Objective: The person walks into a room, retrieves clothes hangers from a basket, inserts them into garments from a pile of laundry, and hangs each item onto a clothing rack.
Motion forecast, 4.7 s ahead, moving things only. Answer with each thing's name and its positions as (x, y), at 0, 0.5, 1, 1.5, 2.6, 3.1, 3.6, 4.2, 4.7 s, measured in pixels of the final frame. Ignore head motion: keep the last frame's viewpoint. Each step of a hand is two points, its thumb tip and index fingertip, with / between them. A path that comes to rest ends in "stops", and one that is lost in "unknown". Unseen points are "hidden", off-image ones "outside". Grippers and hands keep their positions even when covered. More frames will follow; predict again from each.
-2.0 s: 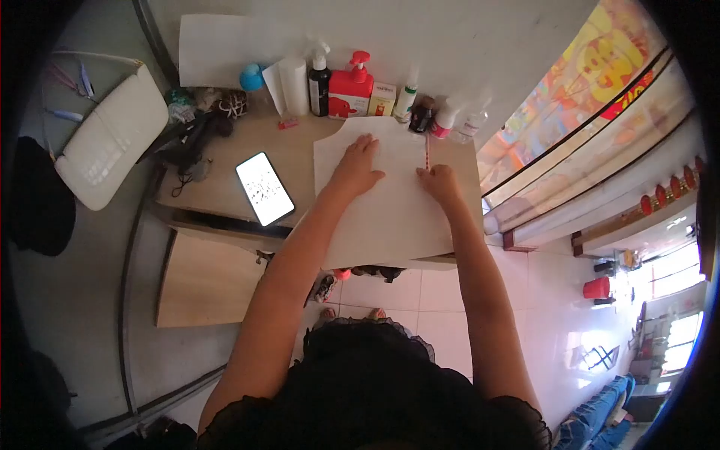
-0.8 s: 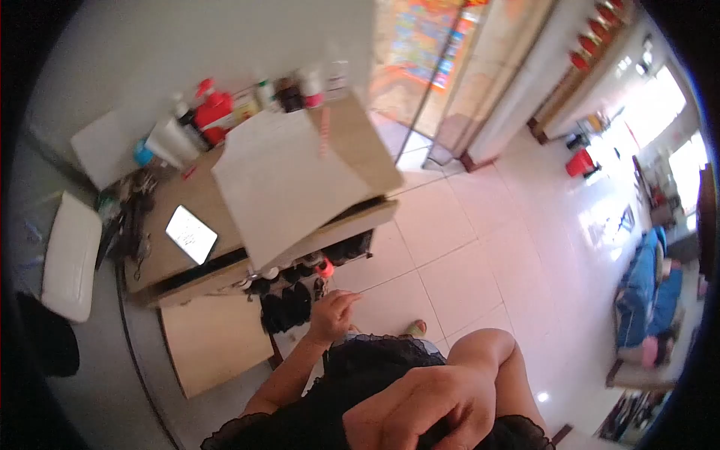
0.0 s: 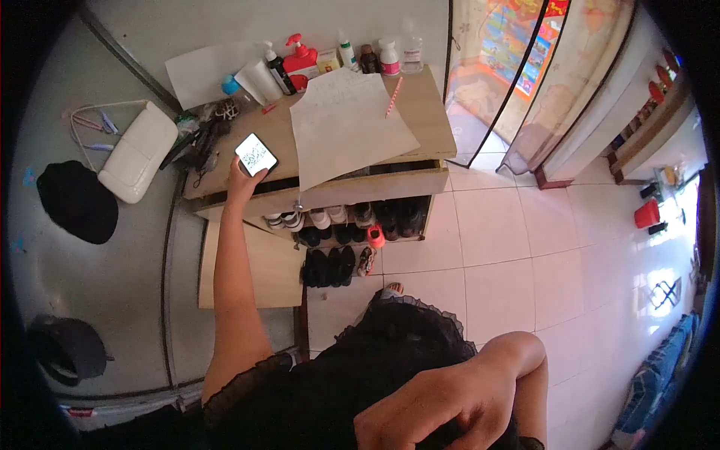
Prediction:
left hand: (265, 169)/(238, 157) (241, 153)/(231, 148) (323, 119)/(318, 99) (579, 327)/(592, 322) unknown
right hand: outside (348, 406)/(330, 403) (472, 398)/(438, 396) unknown

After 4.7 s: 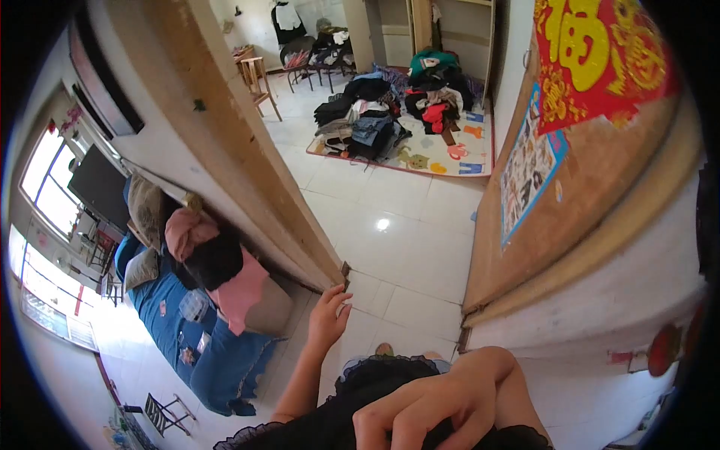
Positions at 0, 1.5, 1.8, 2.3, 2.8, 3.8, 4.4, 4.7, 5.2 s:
yellow ball: hidden (224, 112) (224, 112) (224, 112) (225, 111) (270, 46) (268, 42) (258, 47) (244, 52)
left hand: (349, 306)/(350, 296) (303, 89)/(302, 87) (289, 83)/(288, 82) (243, 91)/(240, 90) (229, 108)/(222, 109) (270, 44)/(269, 41) (268, 41)/(266, 38) (259, 46)/(256, 44) (245, 50)/(242, 49)
right hand: outside (339, 68)/(337, 68) (314, 58)/(312, 59) (275, 66)/(274, 68) (265, 67)/(265, 68) (271, 45)/(271, 48) (269, 39)/(267, 44) (259, 46)/(258, 50) (245, 51)/(245, 54)

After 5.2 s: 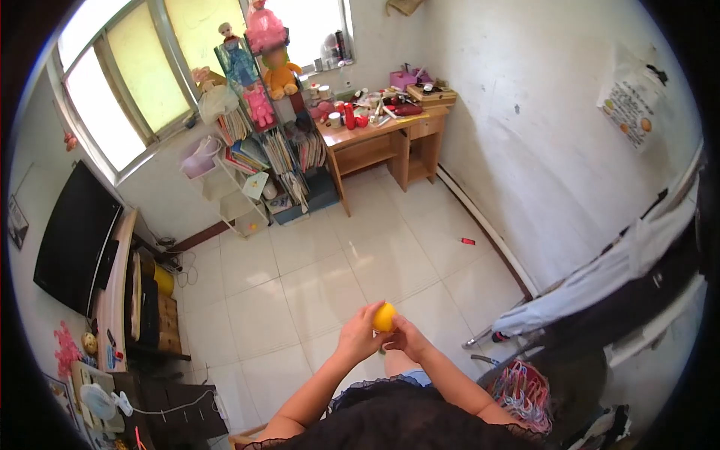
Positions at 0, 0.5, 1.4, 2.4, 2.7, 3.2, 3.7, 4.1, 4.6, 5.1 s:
yellow ball: (384, 317) (344, 184) (335, 129) (335, 129) hidden hidden hidden hidden hidden hidden
left hand: (390, 333)/(383, 303) (349, 192)/(339, 171) (341, 138)/(332, 122) (445, 359)/(443, 354) (483, 403)/(481, 398) (524, 422)/(523, 418) (514, 395)/(515, 386) (509, 398)/(511, 389) (502, 396)/(493, 392) (508, 397)/(501, 399)
right hand: (396, 316)/(383, 319) (365, 186)/(365, 194) (358, 176)/(362, 182) (405, 377)/(407, 372) (442, 441)/(442, 436) outside outside outside outside outside

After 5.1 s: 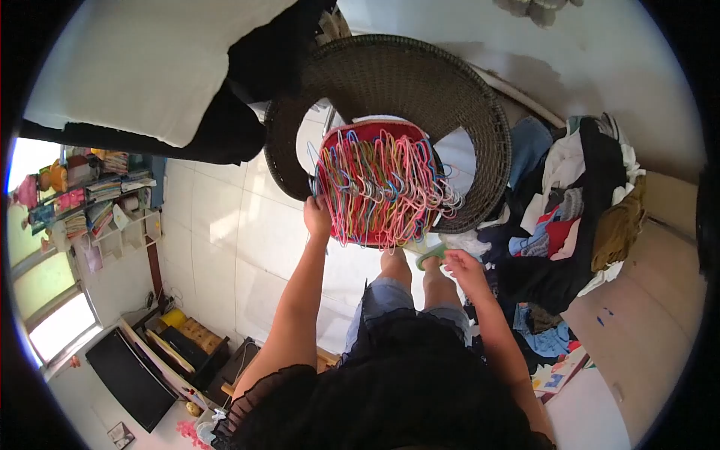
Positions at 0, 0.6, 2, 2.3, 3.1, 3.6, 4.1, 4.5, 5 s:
blue clothes hanger: (315, 189) (536, 233) (580, 316) (591, 332) (661, 352) hidden hidden hidden hidden
olive brown pants: (619, 223) (619, 223) (617, 211) (615, 208) (652, 257) (634, 322) (671, 349) (682, 296) hidden
left hand: (321, 196)/(319, 201) (508, 274)/(518, 267) (630, 285)/(636, 267) (629, 275)/(631, 264) (628, 330)/(643, 318) unknown
right hand: (448, 259)/(445, 253) (526, 255)/(514, 242) (596, 308)/(592, 298) (605, 332)/(601, 322) (674, 355)/(679, 342) unknown

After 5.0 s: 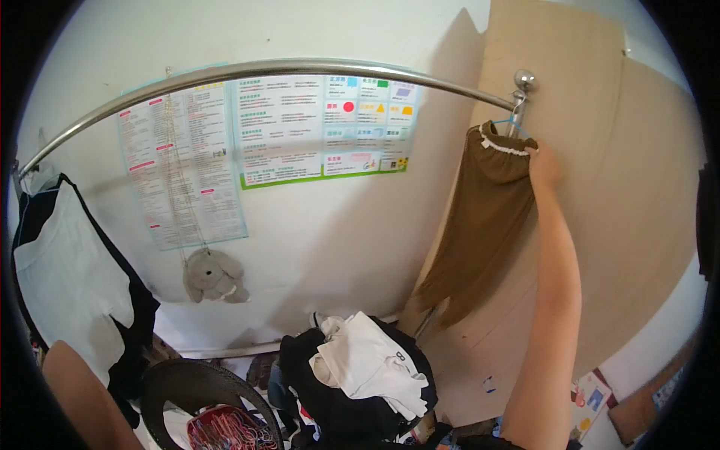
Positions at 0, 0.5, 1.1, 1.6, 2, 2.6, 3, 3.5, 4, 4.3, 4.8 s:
blue clothes hanger: (506, 123) (500, 136) hidden hidden hidden hidden hidden hidden hidden hidden hidden
pink clothes hanger: hidden hidden hidden hidden outside (215, 410) (366, 408) (426, 406) (398, 353) (397, 374) (383, 428)
white tank top with black lettering: (371, 358) (371, 358) (371, 358) (371, 358) (371, 358) (371, 358) (371, 358) (378, 371) (334, 349) (326, 361) (325, 372)
left hand: outside/(98, 432) outside (189, 437)/(191, 437) outside outside (219, 440)/(219, 428) (326, 408)/(332, 396) (365, 373)/(375, 371) (273, 337)/(281, 328) (263, 358)/(272, 358) (329, 415)/(324, 401)
right hand: (528, 146)/(535, 146) (521, 166)/(533, 161) (357, 380)/(362, 372) (267, 412)/(264, 405) (252, 433)/(249, 428) (236, 443)/(233, 424) (391, 410)/(380, 407) (414, 420)/(426, 410) (391, 371)/(393, 361) (368, 398)/(369, 385) (380, 428)/(382, 423)

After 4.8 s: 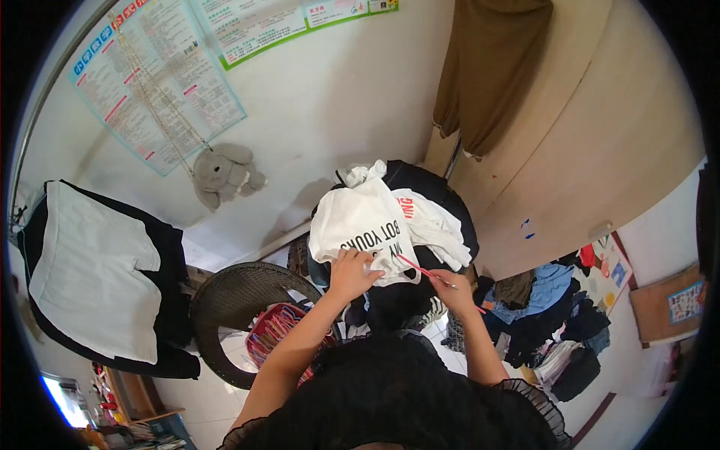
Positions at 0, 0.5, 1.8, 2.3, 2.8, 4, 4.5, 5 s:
pink clothes hanger: (436, 278) (425, 280) (297, 127) (219, 101) (287, 107) (421, 158) (457, 57) outside
white tank top with black lettering: (362, 228) (362, 229) (322, 136) (293, 101) (321, 150) (403, 221) (426, 174) (497, 60)
left hand: (377, 274)/(369, 258) (379, 262)/(371, 246) (326, 221)/(325, 191) (324, 184)/(291, 125) (259, 163)/(236, 126) (315, 147)/(313, 156) (377, 84)/(365, 88) (388, 98)/(363, 57)
right hand: (433, 279)/(434, 272) (426, 284)/(425, 281) (282, 77)/(292, 75) outside outside (426, 134)/(411, 145) (543, 107)/(529, 88) outside

